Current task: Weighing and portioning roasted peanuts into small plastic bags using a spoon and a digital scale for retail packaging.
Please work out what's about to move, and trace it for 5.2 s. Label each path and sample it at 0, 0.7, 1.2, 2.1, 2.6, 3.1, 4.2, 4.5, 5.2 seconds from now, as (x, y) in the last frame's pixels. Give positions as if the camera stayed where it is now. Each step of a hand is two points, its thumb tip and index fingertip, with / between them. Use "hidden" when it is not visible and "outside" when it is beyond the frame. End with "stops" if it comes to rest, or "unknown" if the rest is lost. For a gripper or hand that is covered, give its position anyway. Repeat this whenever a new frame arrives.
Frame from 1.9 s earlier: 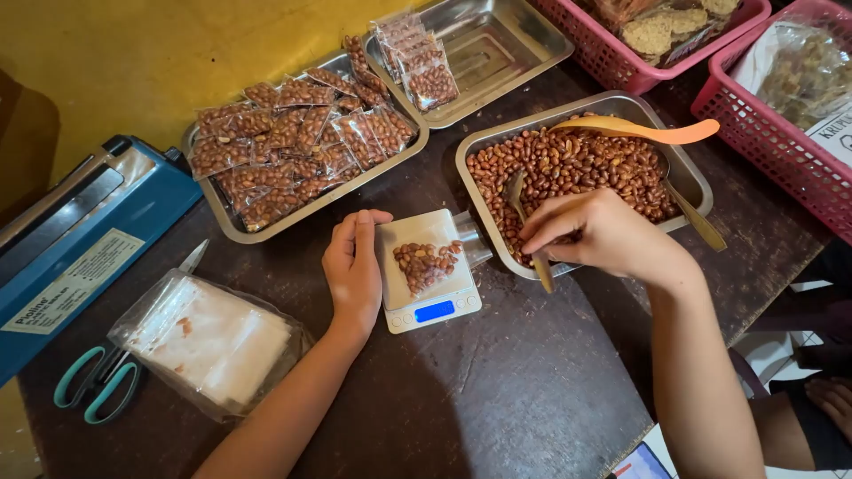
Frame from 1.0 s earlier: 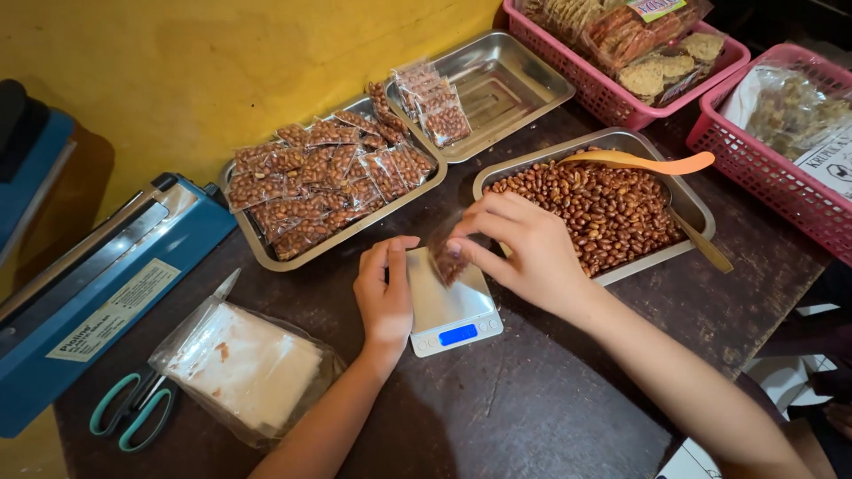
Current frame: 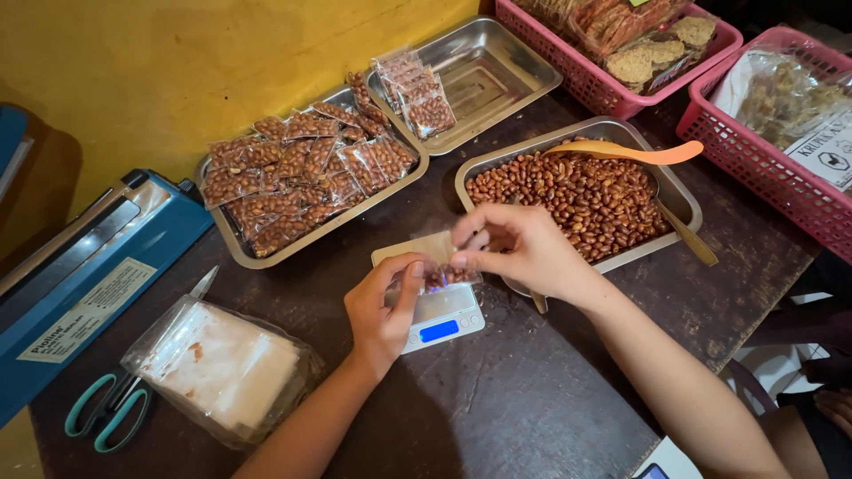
small clear bag of peanuts: (445, 266) (442, 276) (439, 268) (439, 287) (441, 283) (439, 281) (442, 255) (442, 255) (437, 283)
left hand: (417, 268)/(425, 261) (410, 258)/(415, 244) (419, 262)/(419, 246) (431, 273)/(437, 270) (421, 264)/(432, 266) (406, 256)/(423, 264) (416, 257)/(421, 242) (425, 262)/(423, 244) (448, 274)/(444, 263)
right hand: (454, 266)/(449, 237) (456, 255)/(444, 245) (465, 247)/(445, 238) (448, 275)/(467, 284) (455, 272)/(471, 276) (459, 274)/(471, 274) (469, 247)/(467, 243) (466, 246)/(464, 241) (460, 267)/(452, 269)

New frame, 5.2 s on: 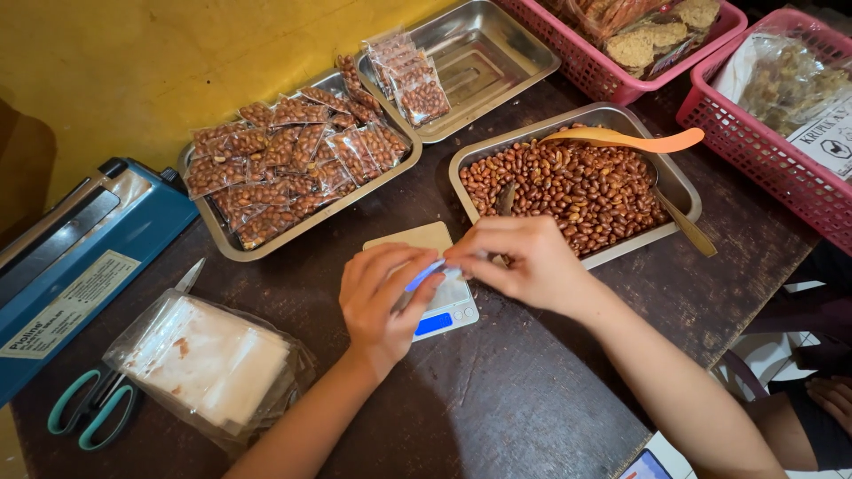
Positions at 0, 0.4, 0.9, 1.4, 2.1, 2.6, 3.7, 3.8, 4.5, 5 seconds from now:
small clear bag of peanuts: (429, 277) (428, 289) (445, 276) (448, 267) (443, 263) (437, 255) (428, 249) (428, 248) (424, 253) (424, 253)
left hand: (440, 268)/(435, 256) (437, 269)/(437, 273) (425, 260)/(428, 263) (413, 256)/(417, 260) (402, 250)/(410, 258) (400, 250)/(408, 249) (404, 252)/(401, 253) (399, 254)/(402, 254) (357, 247)/(371, 242) (346, 243)/(357, 242)
right hand: (452, 261)/(444, 263) (446, 274)/(458, 283) (463, 269)/(472, 274) (474, 257)/(479, 264) (472, 254)/(477, 260) (471, 245)/(468, 246) (456, 266)/(463, 272) (454, 274)/(465, 277) (462, 242)/(472, 242) (469, 223)/(473, 225)

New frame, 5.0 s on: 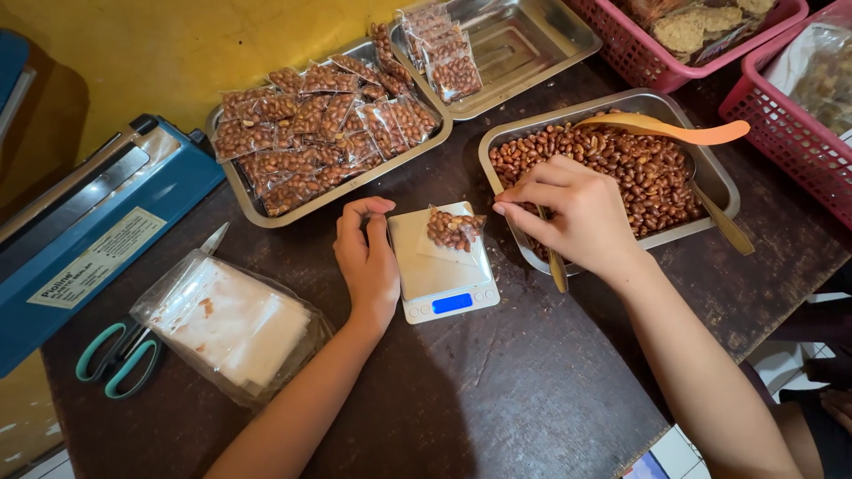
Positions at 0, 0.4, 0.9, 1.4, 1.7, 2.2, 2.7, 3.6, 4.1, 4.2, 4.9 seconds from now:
small clear bag of peanuts: (453, 232) (451, 232) (463, 212) (457, 219) (454, 211) (467, 221) (469, 222) (468, 224) (467, 218) stops
left hand: (373, 216)/(385, 215) (400, 220)/(404, 217) (449, 241)/(445, 234) (478, 256)/(447, 200) (436, 233)/(441, 194) (465, 241)/(452, 205) (469, 239)/(460, 209) (470, 241)/(461, 225) (479, 246)/(462, 214) (472, 240)/(458, 210) (474, 232)/(454, 198)
right hand: (502, 203)/(505, 205) (466, 255)/(471, 226) (466, 208)/(462, 207) (484, 221)/(463, 205) (469, 237)/(475, 161) (475, 237)/(473, 201) (475, 247)/(477, 212) (475, 229)/(477, 217) (479, 235)/(478, 203) (474, 247)/(472, 205) (472, 237)/(472, 183)

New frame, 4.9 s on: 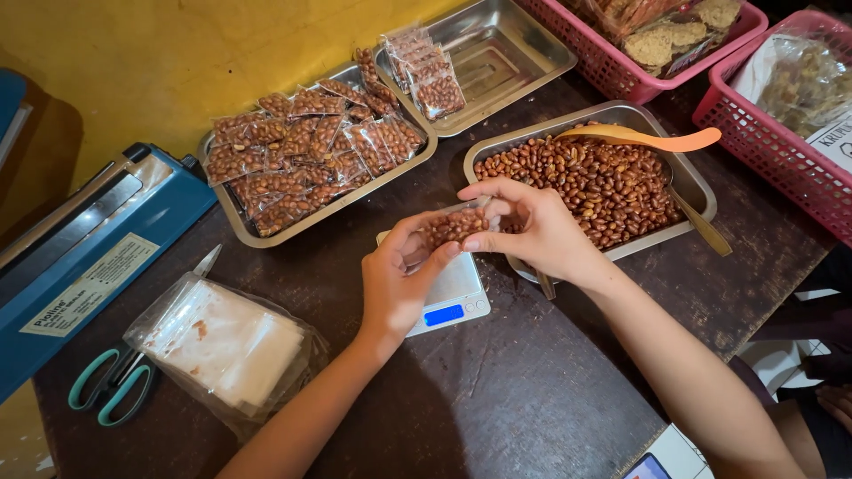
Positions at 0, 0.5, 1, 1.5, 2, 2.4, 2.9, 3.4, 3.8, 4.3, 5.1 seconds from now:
small clear bag of peanuts: (453, 228) (452, 229) (456, 234) (447, 252) (449, 247) (449, 247) (456, 250) (478, 203) (464, 93) (459, 103) (455, 111)
left hand: (462, 243)/(442, 211) (460, 248)/(440, 219) (447, 241)/(432, 224) (412, 228)/(407, 229) (386, 223)/(399, 229) (409, 226)/(404, 231) (454, 273)/(443, 223) (464, 218)/(472, 214) (463, 119)/(463, 87) (452, 120)/(449, 79) (395, 338)/(397, 340)
right hand: (460, 249)/(458, 197) (466, 242)/(464, 213) (462, 260)/(460, 232) (456, 266)/(467, 224) (480, 219)/(492, 214) (482, 216)/(493, 214) (491, 216)/(501, 211) (524, 167)/(531, 168) (542, 154)/(550, 155) (537, 161)/(546, 160) (420, 356)/(434, 352)

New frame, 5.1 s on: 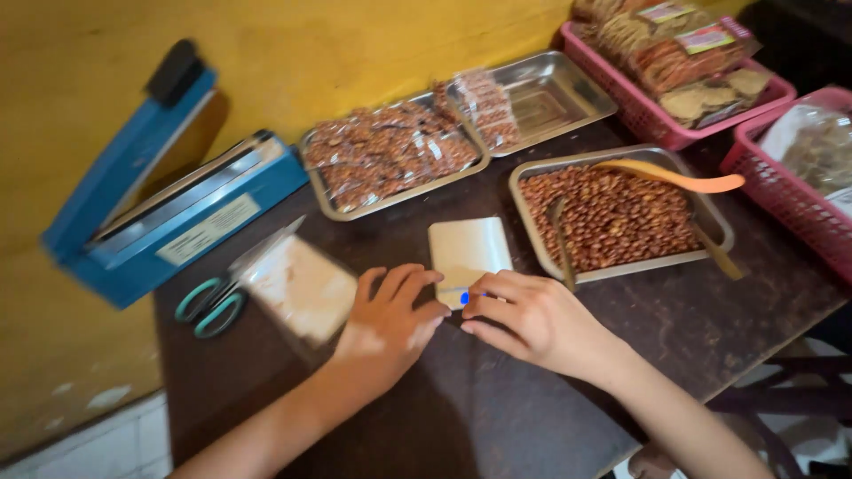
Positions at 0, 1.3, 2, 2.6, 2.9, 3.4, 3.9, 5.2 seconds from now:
small clear plastic bag: hidden hidden (504, 256) (504, 253) (509, 259) (512, 262) (514, 281) (525, 253)
left hand: (438, 313)/(440, 314) (390, 384)/(402, 373) (504, 252)/(503, 247) (505, 254)/(497, 245) (509, 261)/(502, 252) (509, 258)/(503, 252) (514, 269)/(514, 253) (509, 268)/(492, 219)
right hand: (464, 321)/(475, 322) (411, 378)/(417, 373) (529, 254)/(530, 229) (528, 260)/(526, 249) (536, 258)/(530, 257) (532, 258)/(526, 252) (513, 286)/(523, 270) (543, 259)/(534, 260)

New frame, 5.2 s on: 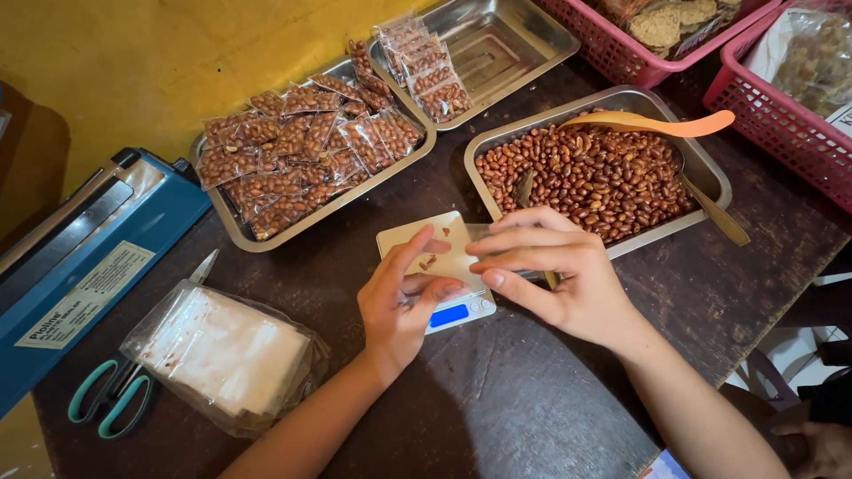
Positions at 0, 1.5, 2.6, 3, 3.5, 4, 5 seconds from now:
metal spoon: (524, 196) (524, 196) (598, 166) (620, 164) (646, 158) (609, 181) (618, 166)
small clear plastic bag: (469, 265) (465, 244) stops
left hand: (456, 281)/(428, 227) (444, 256)/(447, 242) (448, 259)/(450, 243) (448, 259)/(450, 241) (449, 259)/(451, 241) stops
right hand: (487, 275)/(479, 275) (586, 284)/(539, 252) (631, 134)/(623, 134) (670, 136)/(667, 130) (714, 128)/(706, 121) (672, 140)/(665, 133) (706, 123)/(698, 103)

